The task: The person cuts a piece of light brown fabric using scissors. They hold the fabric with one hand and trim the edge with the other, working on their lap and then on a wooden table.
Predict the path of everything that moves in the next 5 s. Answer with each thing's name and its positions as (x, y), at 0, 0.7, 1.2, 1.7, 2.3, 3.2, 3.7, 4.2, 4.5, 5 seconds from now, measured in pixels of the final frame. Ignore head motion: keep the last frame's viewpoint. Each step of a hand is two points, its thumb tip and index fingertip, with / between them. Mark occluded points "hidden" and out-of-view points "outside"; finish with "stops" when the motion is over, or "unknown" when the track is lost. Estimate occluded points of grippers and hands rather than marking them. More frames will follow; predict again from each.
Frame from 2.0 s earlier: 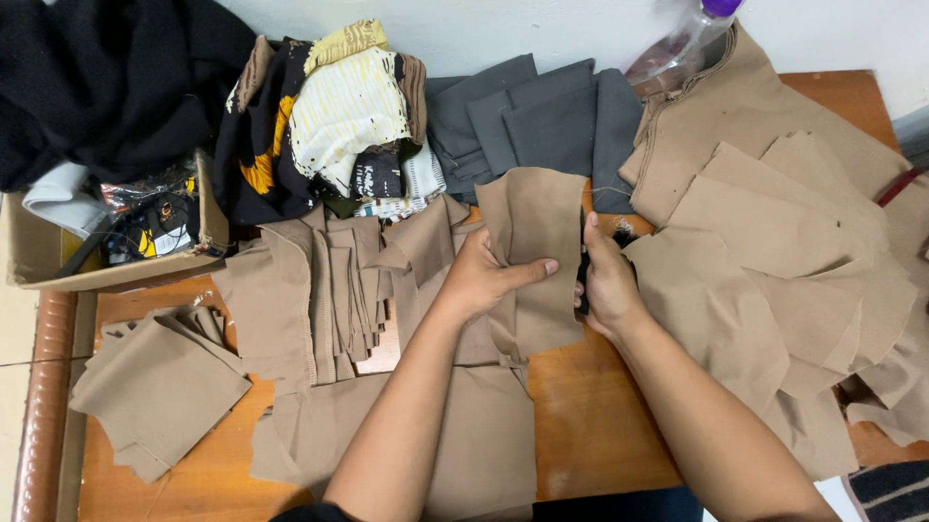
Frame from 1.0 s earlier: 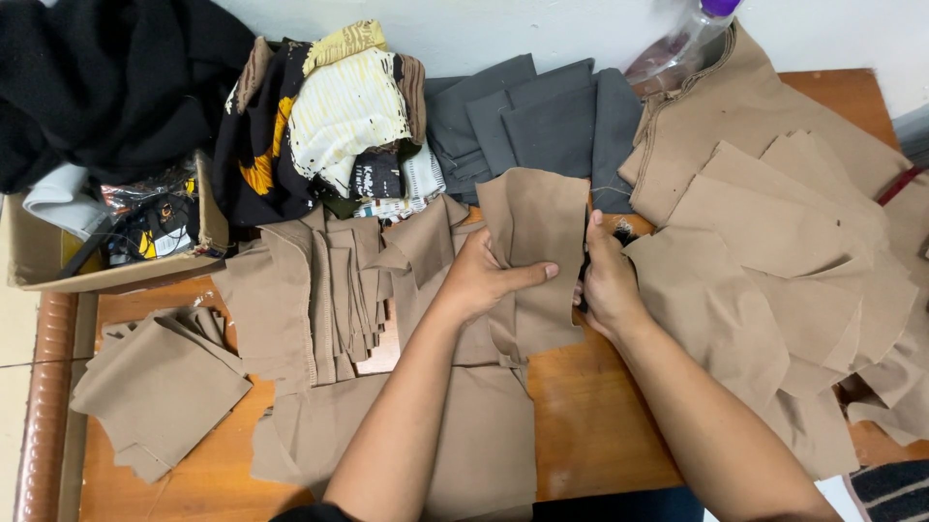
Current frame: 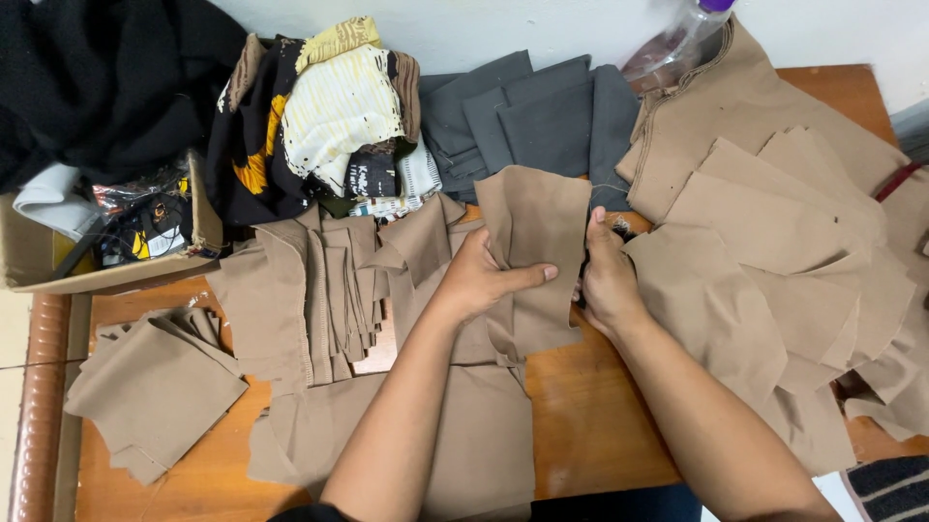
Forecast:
light brown fabric piece: (534, 261) (534, 261) (536, 262) (536, 263) (537, 262) (539, 263) (540, 264) (541, 265) (542, 266) (514, 247)
small black scissors: (585, 262) (585, 259) (586, 260) (585, 261) (588, 259) (590, 256) (592, 254) (592, 255) (594, 253) (586, 231)
left hand: (559, 277)/(550, 234) (555, 271)/(547, 228) (556, 276)/(548, 231) (558, 276)/(550, 231) (557, 277)/(550, 233) (558, 281)/(551, 234) (561, 282)/(552, 231) (558, 282)/(553, 235) (558, 287)/(552, 235) (511, 216)/(502, 194)
right hand: (598, 210)/(556, 245) (599, 204)/(562, 243) (599, 210)/(561, 244) (601, 202)/(553, 235) (602, 189)/(552, 230) (606, 202)/(560, 235) (608, 207)/(563, 235) (608, 186)/(557, 222) (617, 193)/(574, 236) (562, 220)/(557, 232)

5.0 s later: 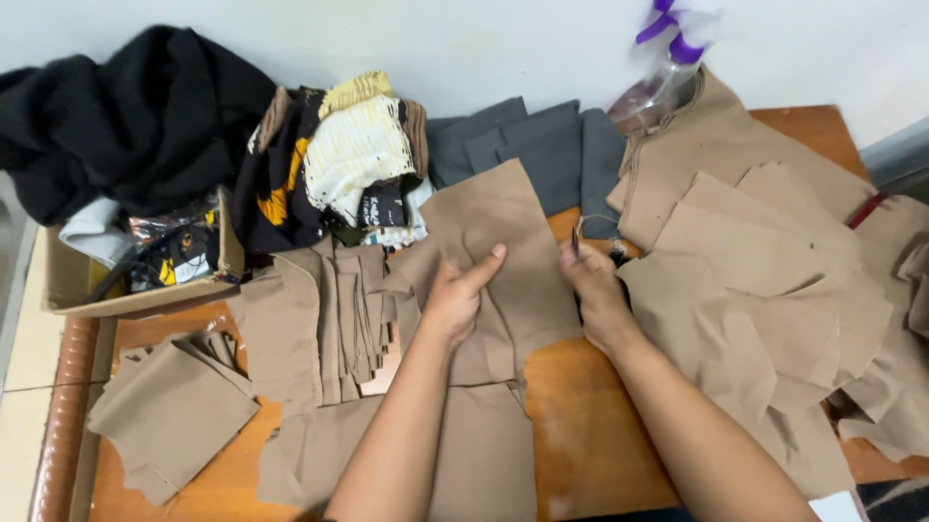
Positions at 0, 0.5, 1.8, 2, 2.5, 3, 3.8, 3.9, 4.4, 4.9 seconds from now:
light brown fabric piece: (511, 271) (507, 286) (524, 289) (518, 284) (518, 280) (527, 289) stops
small black scissors: (576, 255) (587, 266) (596, 255) (621, 244) (601, 275) (589, 283) stops
left hand: (508, 242)/(499, 223) (502, 257)/(500, 240) (509, 265)/(500, 246) (509, 260)/(498, 239) (506, 256)/(501, 235) (548, 265)/(513, 209) (556, 269)/(532, 230) (555, 268)/(531, 226) (550, 268)/(525, 223) (548, 266)/(522, 223)
right hand: (555, 246)/(550, 257) (539, 279)/(565, 248) (552, 257)/(568, 245) (606, 225)/(592, 233) (615, 222)/(575, 244) (588, 234)/(555, 261) (585, 239)/(544, 251) (584, 239)/(543, 249) (583, 241)/(541, 249) (583, 238)/(538, 243)

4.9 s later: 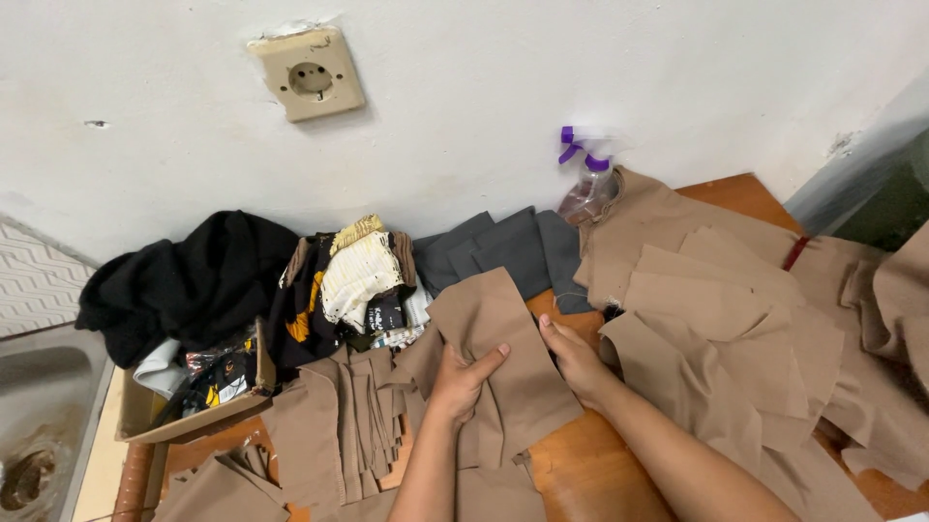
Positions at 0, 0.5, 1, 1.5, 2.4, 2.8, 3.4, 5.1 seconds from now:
light brown fabric piece: (505, 364) (500, 364) (479, 350) (466, 336) (472, 310) (468, 316) (467, 340) (551, 501)
small black scissors: (555, 357) (555, 332) (545, 338) (552, 346) (564, 339) (567, 340) (560, 352) outside
left hand: (514, 341)/(492, 310) (520, 341)/(495, 313) (462, 317)/(446, 303) (411, 312)/(436, 299) (453, 323)/(430, 301) (409, 328)/(416, 310) (429, 321)/(420, 311) outside
right hand: (542, 315)/(510, 325) (530, 321)/(532, 321) (529, 326)/(514, 335) (520, 340)/(525, 340) (545, 317)/(550, 316) (552, 316)/(556, 324) (532, 342)/(534, 339) outside

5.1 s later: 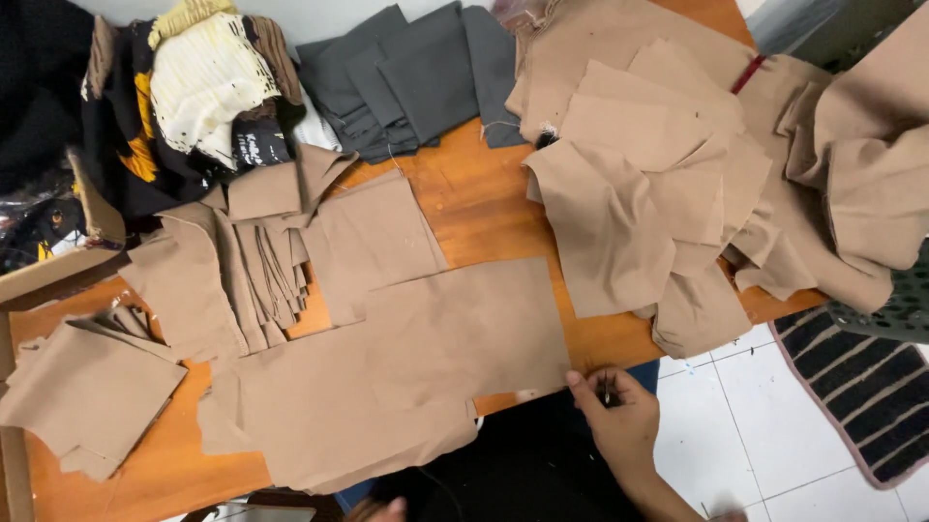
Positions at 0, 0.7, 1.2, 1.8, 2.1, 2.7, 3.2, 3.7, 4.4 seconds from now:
light brown fabric piece: (464, 334) (464, 334) (464, 334) (478, 338) (491, 347) (511, 348) stops
small black scissors: (607, 393) (629, 393) (601, 418) (610, 440) (613, 444) (614, 447) (614, 452) (611, 448) (610, 443)
left hand: (399, 505)/(398, 512) (505, 446)/(497, 457) (519, 448)/(524, 431) (564, 377)/(575, 399) (577, 395)/(579, 407) (605, 395)/(605, 421) (610, 398)/(614, 402) stops
right hand: (574, 374)/(588, 400) (603, 379)/(608, 394) (581, 414)/(574, 403) (620, 412)/(578, 428) (615, 413)/(596, 442) stops

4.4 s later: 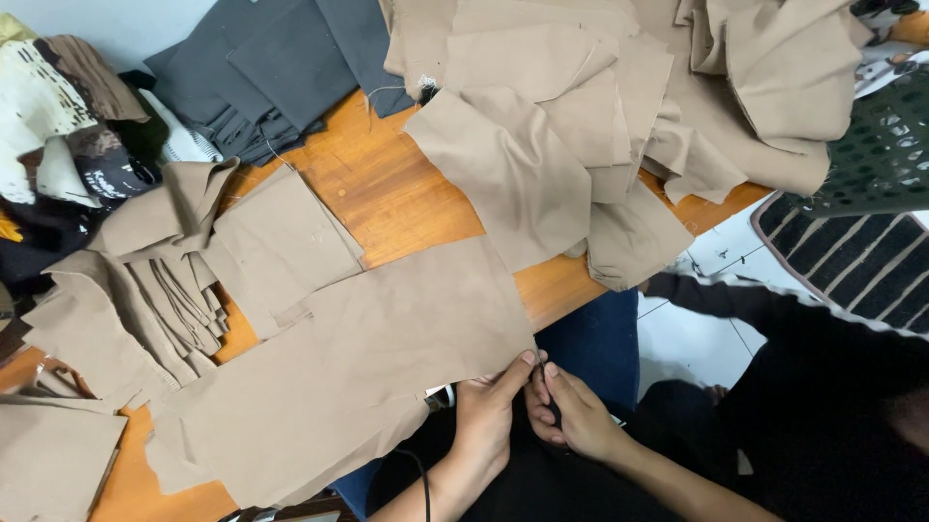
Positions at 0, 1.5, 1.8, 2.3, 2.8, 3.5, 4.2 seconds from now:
left hand: (530, 355)/(536, 353) (533, 358)/(533, 379) (534, 359)/(536, 383) (535, 361)/(535, 392) (536, 362)/(534, 398) (533, 363)/(538, 388) (535, 362)/(539, 385)

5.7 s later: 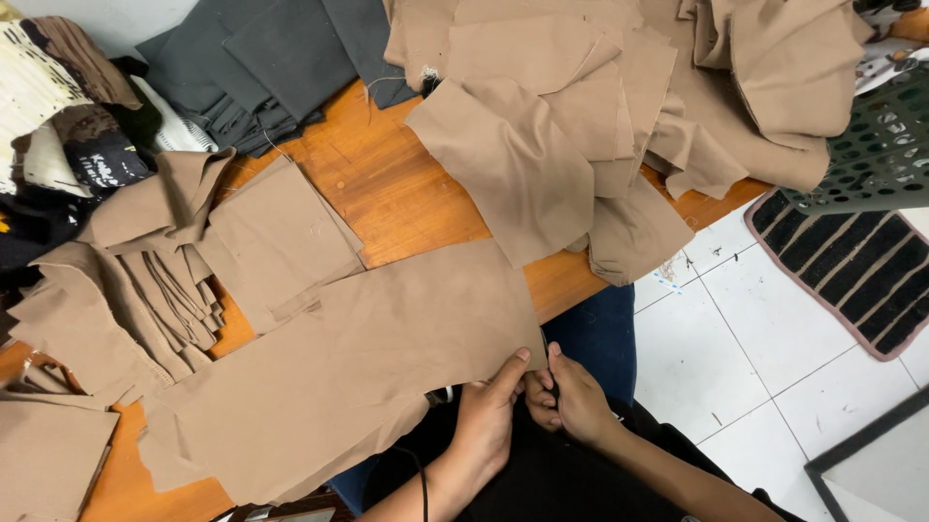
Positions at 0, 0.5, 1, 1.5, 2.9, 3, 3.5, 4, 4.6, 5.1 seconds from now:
left hand: (528, 351)/(530, 378) (526, 353)/(529, 367) (525, 354)/(524, 368) (525, 356)/(518, 374) (520, 351)/(516, 336) (520, 351)/(518, 339) (522, 354)/(516, 336) (522, 353)/(518, 337) (522, 355)/(520, 343) (524, 358)/(523, 344)
right hand: (551, 341)/(552, 400) (553, 340)/(550, 392) (550, 338)/(552, 399) (549, 339)/(553, 400) (551, 335)/(544, 382) (551, 334)/(545, 388) (553, 334)/(548, 395) (550, 337)/(548, 393) (552, 334)/(543, 389) (549, 335)/(549, 395)

